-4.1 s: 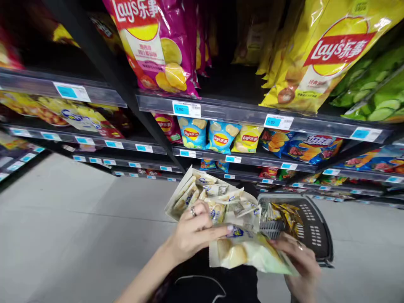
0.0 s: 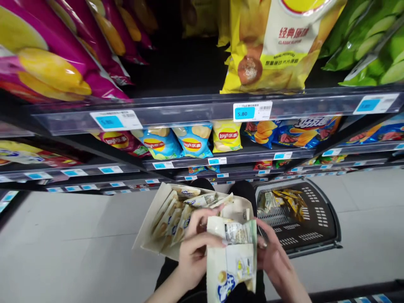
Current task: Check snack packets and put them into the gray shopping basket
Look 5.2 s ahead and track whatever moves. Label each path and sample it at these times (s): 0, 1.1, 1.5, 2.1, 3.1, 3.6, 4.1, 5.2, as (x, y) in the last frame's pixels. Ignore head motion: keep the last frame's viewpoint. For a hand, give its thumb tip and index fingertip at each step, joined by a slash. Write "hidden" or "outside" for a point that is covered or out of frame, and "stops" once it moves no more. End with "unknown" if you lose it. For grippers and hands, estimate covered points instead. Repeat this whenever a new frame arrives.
pale yellow snack packet: (231, 257) (232, 260) (230, 266) (230, 266) (229, 251) (235, 268) (237, 280) (229, 265)
left hand: (223, 248)/(224, 249) (201, 265)/(205, 269) (217, 294)/(218, 275) (209, 275)/(210, 280) (196, 261)/(201, 266) (200, 286)/(195, 292) (186, 262)/(201, 261) (199, 269)/(196, 244)
right hand: (274, 247)/(257, 220) (250, 275)/(252, 285) (247, 275)/(248, 275) (245, 286)/(240, 288) (252, 256)/(248, 257) (264, 286)/(254, 269) (275, 295)/(263, 297) (266, 283)/(268, 256)

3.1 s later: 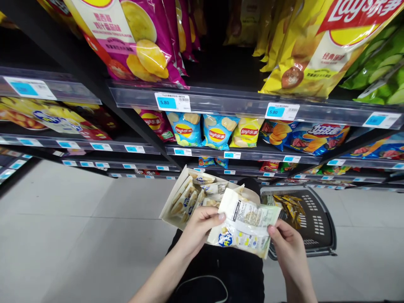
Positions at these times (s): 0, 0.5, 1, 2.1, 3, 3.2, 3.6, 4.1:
pale yellow snack packet: (245, 224) (252, 236) (255, 243) (247, 233) (249, 251) (249, 241) (247, 231) (268, 227)
left hand: (229, 217)/(229, 224) (234, 232)/(225, 241) (218, 219)/(230, 220) (230, 224)/(224, 209) (217, 243)/(229, 245) (212, 231)/(226, 232) (236, 231)/(221, 212) (237, 217)/(229, 209)
right hand: (267, 226)/(262, 229) (281, 243)/(270, 236) (289, 251)/(282, 246) (282, 243)/(284, 225) unknown

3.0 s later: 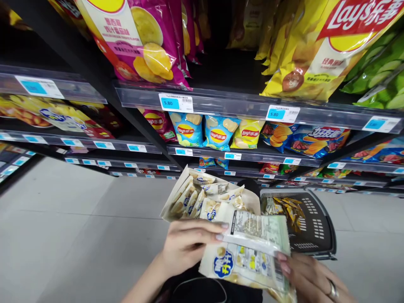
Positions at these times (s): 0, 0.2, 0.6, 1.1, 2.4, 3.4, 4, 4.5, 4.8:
pale yellow snack packet: (247, 250) (248, 240) (247, 231) (267, 229) (268, 202) hidden (268, 203) (270, 203) (272, 204)
left hand: (216, 242)/(228, 244) (211, 229)/(225, 231) (235, 230)/(220, 211) (236, 217)/(228, 209) (232, 190)/(233, 186) unknown

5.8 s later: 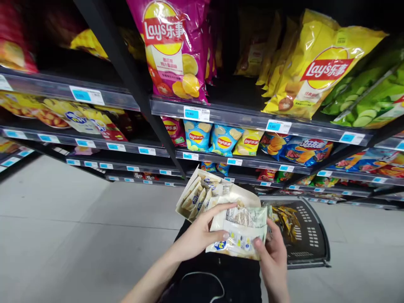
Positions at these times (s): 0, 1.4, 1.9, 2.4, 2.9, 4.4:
pale yellow snack packet: (239, 231) (237, 212) (236, 211) (237, 212) (243, 206) (239, 203)
left hand: (230, 233)/(234, 205) (226, 208)/(227, 211) (236, 216)/(239, 208) (234, 212)/(236, 211) (231, 202)/(228, 208) (225, 196)/(223, 203)
right hand: (257, 237)/(264, 215) (255, 219)/(253, 220) (249, 214)/(249, 213) (252, 215)/(248, 220) (248, 211)/(253, 222) (258, 208)/(258, 202)

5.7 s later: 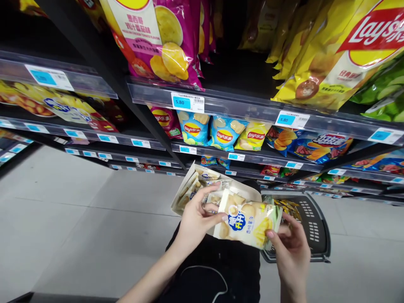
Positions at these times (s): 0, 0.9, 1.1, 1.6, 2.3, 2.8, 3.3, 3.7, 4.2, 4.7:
pale yellow snack packet: (247, 220) (248, 218) (251, 227) (253, 225) (255, 224) (292, 233) (277, 212) (269, 202) stops
pale yellow snack packet: hidden hidden (240, 209) (240, 209) (240, 209) (240, 209) (240, 209) (243, 214) (257, 205) (263, 228)
left hand: (228, 216)/(222, 191) (231, 213)/(228, 211) (226, 216)/(228, 221) (221, 219)/(233, 222) (242, 216)/(227, 208) (235, 206)/(235, 197) (232, 205)/(232, 199) (237, 208)/(237, 202) (250, 200)/(244, 204) (243, 215)/(249, 214)
right hand: (268, 230)/(278, 219) (268, 227)/(272, 227) (274, 234)/(271, 229) (285, 247)/(278, 239) (266, 228)/(260, 220) (296, 235)/(291, 239) unknown

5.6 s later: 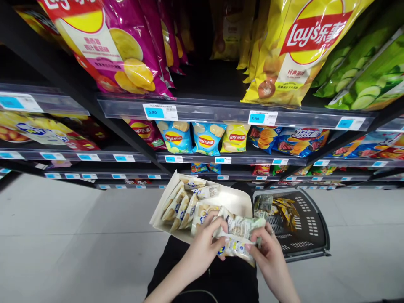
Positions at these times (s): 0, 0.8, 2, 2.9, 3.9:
pale yellow snack packet: (239, 236) (227, 234) (227, 242) (232, 241) (235, 251)
left hand: (227, 239)/(226, 236) (217, 235)/(211, 232) (214, 240)/(209, 240) (219, 249)/(214, 242) (226, 257)/(221, 254)
right hand: (247, 243)/(251, 246) (251, 237)/(249, 222) (241, 244)/(250, 246) (251, 241)/(254, 245) (249, 247)/(251, 249)

